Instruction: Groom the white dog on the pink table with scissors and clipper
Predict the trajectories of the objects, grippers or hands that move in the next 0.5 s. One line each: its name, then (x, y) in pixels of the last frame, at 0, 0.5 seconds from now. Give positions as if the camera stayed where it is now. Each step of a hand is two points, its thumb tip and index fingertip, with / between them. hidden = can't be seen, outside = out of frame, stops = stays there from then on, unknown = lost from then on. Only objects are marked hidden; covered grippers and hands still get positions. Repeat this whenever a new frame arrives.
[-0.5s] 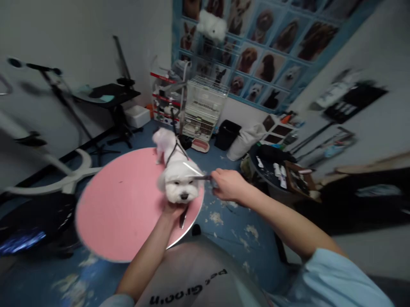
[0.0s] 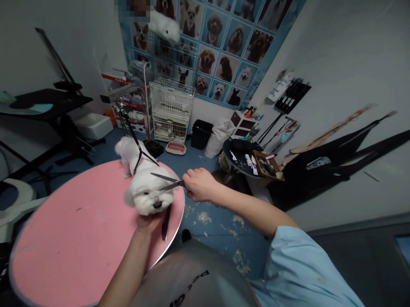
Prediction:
metal grooming scissors: (174, 182) (199, 196)
dark grooming comb: (165, 223) (171, 206)
right hand: (191, 186)/(187, 181) (206, 207)/(208, 197)

